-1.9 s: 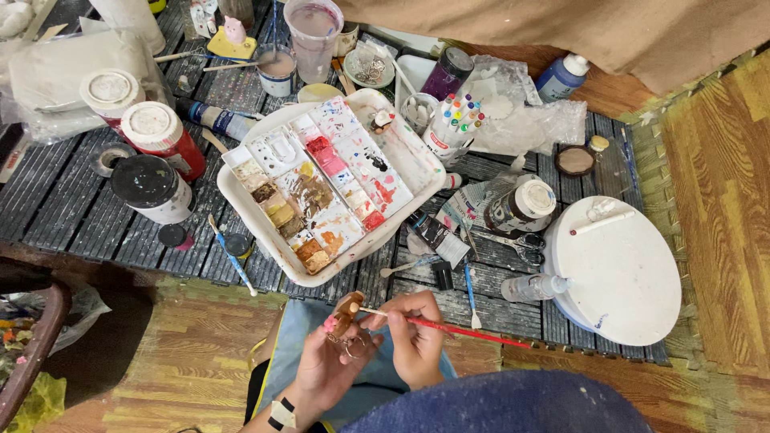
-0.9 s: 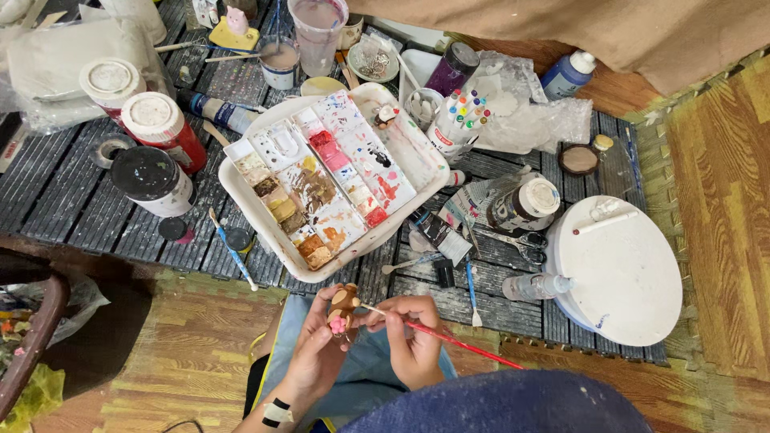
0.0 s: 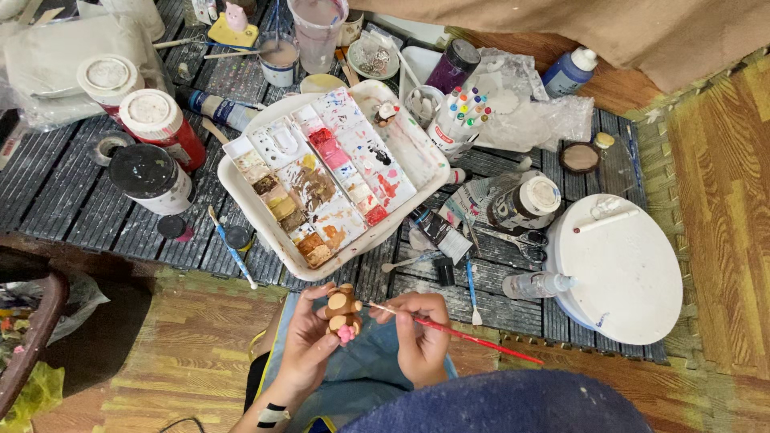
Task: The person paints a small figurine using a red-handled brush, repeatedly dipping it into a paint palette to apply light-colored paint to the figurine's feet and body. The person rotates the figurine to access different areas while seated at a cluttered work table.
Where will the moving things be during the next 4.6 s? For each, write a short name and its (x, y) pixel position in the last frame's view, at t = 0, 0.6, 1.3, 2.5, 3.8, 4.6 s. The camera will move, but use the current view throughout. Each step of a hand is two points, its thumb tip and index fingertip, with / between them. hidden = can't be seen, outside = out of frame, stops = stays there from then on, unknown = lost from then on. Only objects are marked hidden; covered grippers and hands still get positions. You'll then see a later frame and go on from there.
red-handled paintbrush: (455, 333) (442, 337) (444, 338) (448, 338) (457, 314) (444, 333)
left hand: (337, 335)/(331, 290) (349, 338)/(320, 311) (350, 337)/(327, 323) (351, 333)/(337, 316) (336, 314)/(316, 301) (336, 315)/(323, 302)
right hand: (402, 312)/(402, 309) (395, 315)/(399, 310) (394, 316)/(398, 312) (390, 315)/(396, 309) (406, 300)/(408, 296) (385, 309)/(392, 306)

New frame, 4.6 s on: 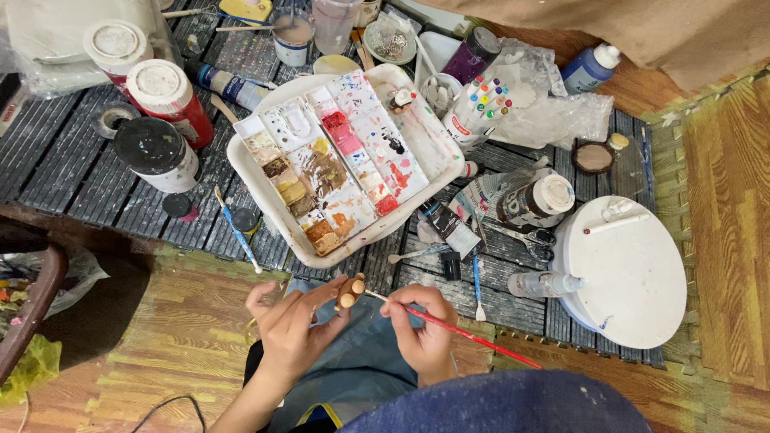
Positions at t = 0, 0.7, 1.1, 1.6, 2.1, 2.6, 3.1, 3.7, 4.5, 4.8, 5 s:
brown bear figurine keychain: (349, 293) (351, 293) (350, 290) (350, 289) (350, 289) (350, 288) (342, 289) (344, 293) (333, 295) (339, 302) (340, 302)
red-handled paintbrush: (452, 328) (440, 328) (419, 333) (423, 334) (427, 330) (430, 329) (468, 317) (464, 311) (450, 324) stops
left hand: (343, 303)/(331, 290) (345, 302)/(329, 290) (341, 299)/(327, 292) (340, 297)/(326, 290) (341, 298)/(326, 293) (340, 298)/(326, 292) (346, 313)/(318, 279) (346, 318)/(323, 267) (319, 306)/(341, 277) (318, 307)/(350, 295) (317, 301)/(348, 301)
right hand: (393, 301)/(401, 297) (388, 300)/(394, 294) (378, 306)/(382, 303) (382, 304)/(386, 303) (386, 302)/(389, 301) (389, 301)/(393, 299) (420, 287)/(424, 282) (425, 283)/(426, 274) (407, 302)/(408, 296) (401, 314)/(402, 309) (403, 316)/(407, 312)

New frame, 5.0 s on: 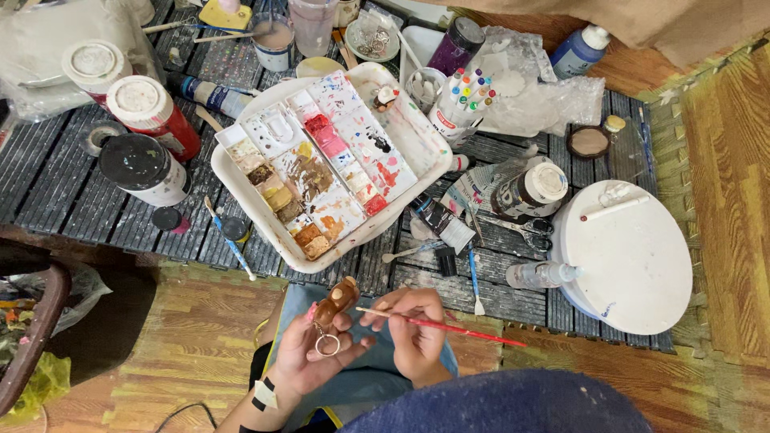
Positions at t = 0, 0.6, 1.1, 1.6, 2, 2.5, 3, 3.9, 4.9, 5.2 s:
brown bear figurine keychain: (334, 304) (243, 310) (219, 296) (211, 275) (218, 268) (222, 266) (220, 264) (225, 262) (238, 287) (222, 276)
red-handled paintbrush: (442, 326) (439, 252) (405, 188) (294, 16) (296, 21) (310, 7) outside (304, 7) (365, 52) (390, 194)
left hand: (311, 305)/(342, 303) (236, 326)/(243, 292) (218, 316)/(213, 280) (214, 295)/(193, 266) (221, 286)/(203, 259) (224, 283)/(207, 257) (222, 281)/(202, 254) (226, 280)/(209, 252) (238, 308)/(223, 278) (230, 300)/(207, 274)
right hand: (395, 315)/(399, 311) (400, 243)/(396, 242) (372, 185)/(372, 187) (283, 25)/(291, 18) (287, 29)/(302, 28) (306, 7)/(314, 7) (314, 2)/outside (295, 8)/(310, 15) (367, 47)/(369, 49) (391, 191)/(389, 193)

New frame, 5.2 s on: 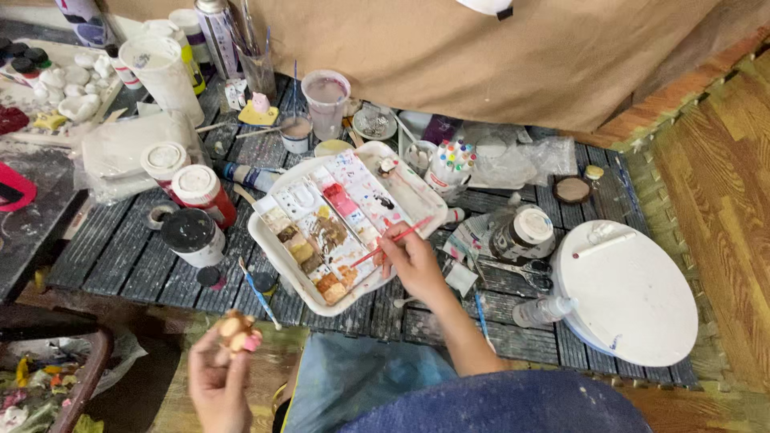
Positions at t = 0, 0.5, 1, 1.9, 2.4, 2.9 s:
brown bear figurine keychain: (238, 332) (228, 336) (309, 316) (367, 321) (371, 318) (322, 322)
red-handled paintbrush: (385, 247) (362, 271) (426, 305) (452, 334) (453, 335) (469, 284)
left hand: (244, 355)/(225, 331) (235, 354)/(208, 333) (306, 332)/(296, 301) (349, 326)/(376, 341) (354, 321)/(382, 333) (306, 330)/(330, 309)
right hand: (386, 243)/(385, 246) (360, 266)/(361, 266) (416, 294)/(422, 300) (427, 329)/(422, 324) (422, 328)/(424, 319) (436, 275)/(435, 273)

